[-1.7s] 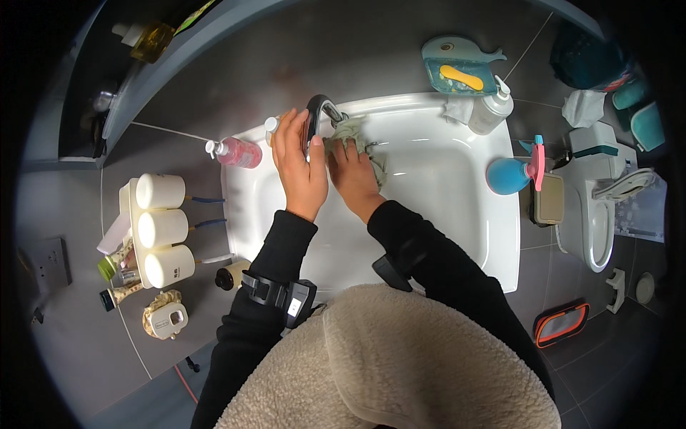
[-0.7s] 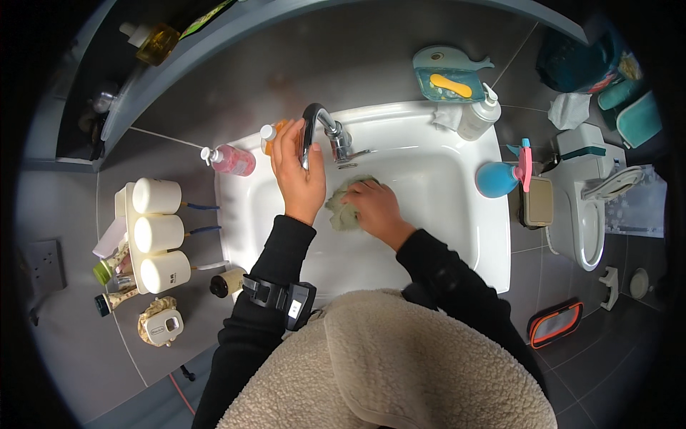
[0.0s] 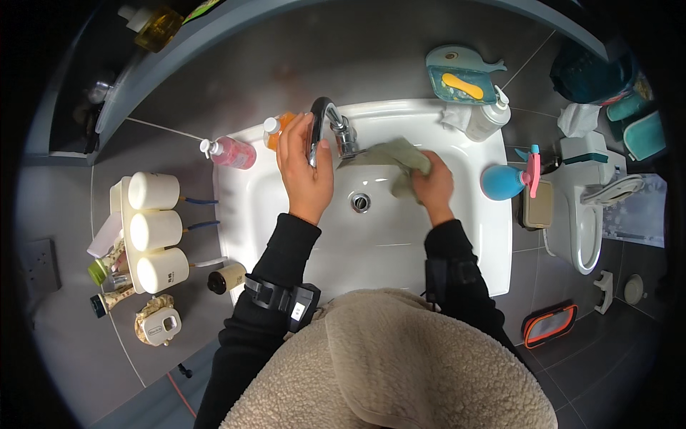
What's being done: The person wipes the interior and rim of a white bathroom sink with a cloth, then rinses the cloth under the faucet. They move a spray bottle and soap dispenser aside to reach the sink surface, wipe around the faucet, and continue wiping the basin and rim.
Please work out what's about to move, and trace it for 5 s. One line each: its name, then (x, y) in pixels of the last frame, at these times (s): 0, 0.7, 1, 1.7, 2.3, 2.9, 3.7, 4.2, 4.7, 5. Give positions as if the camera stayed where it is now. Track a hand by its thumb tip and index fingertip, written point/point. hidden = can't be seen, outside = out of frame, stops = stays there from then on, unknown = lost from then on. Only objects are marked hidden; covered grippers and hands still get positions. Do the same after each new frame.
green cleaning cloth: (397, 161) (357, 147) (398, 160) (352, 145) (351, 154) (386, 153) (355, 150) (383, 163) (369, 140) (353, 147)
right hand: (415, 169)/(418, 153) (347, 157)/(378, 134) (398, 171)/(407, 154) (367, 164)/(358, 142) (367, 163)/(356, 142) (395, 164)/(399, 139) (349, 151)/(356, 147) (383, 168)/(392, 145) (370, 156)/(365, 131) (357, 157)/(343, 144)

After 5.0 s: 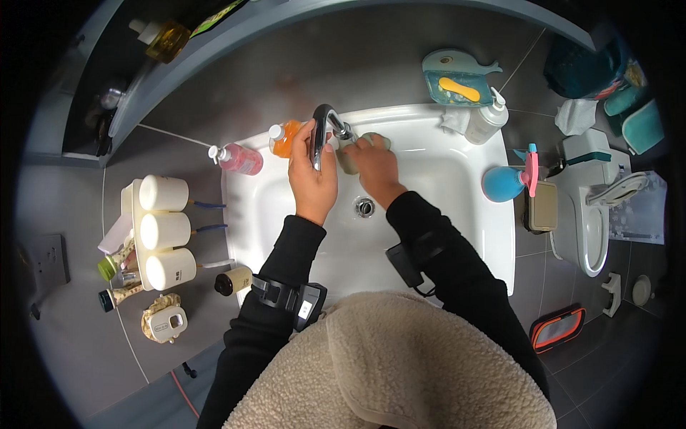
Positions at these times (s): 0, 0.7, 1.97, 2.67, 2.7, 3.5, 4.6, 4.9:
green cleaning cloth: (356, 152) (365, 153) (362, 176) (352, 164) (352, 167) (353, 165) (352, 170) (348, 153)
right hand: (360, 163)/(346, 150) (368, 169)/(356, 147) (354, 175)/(370, 162) (340, 161)/(338, 157) (339, 165)/(338, 160) (349, 158)/(353, 158) (351, 157)/(342, 153) (339, 138)/(328, 137)

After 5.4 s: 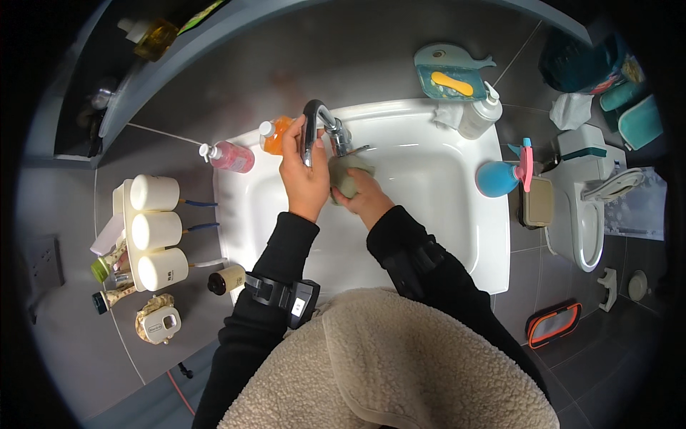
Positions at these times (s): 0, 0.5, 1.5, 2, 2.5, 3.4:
green cleaning cloth: (346, 175) (346, 166) (351, 178) (346, 160) (345, 152) (391, 215)
left hand: (318, 140)/(303, 117) (319, 142)/(303, 119) (319, 141)/(305, 117) (320, 141)/(307, 121) (320, 141)/(305, 119) (285, 142)/(251, 133)
right hand: (340, 158)/(340, 160) (343, 155)/(349, 146) (345, 176)/(349, 167) (339, 156)/(345, 152) (341, 146)/(335, 145) (396, 209)/(397, 206)

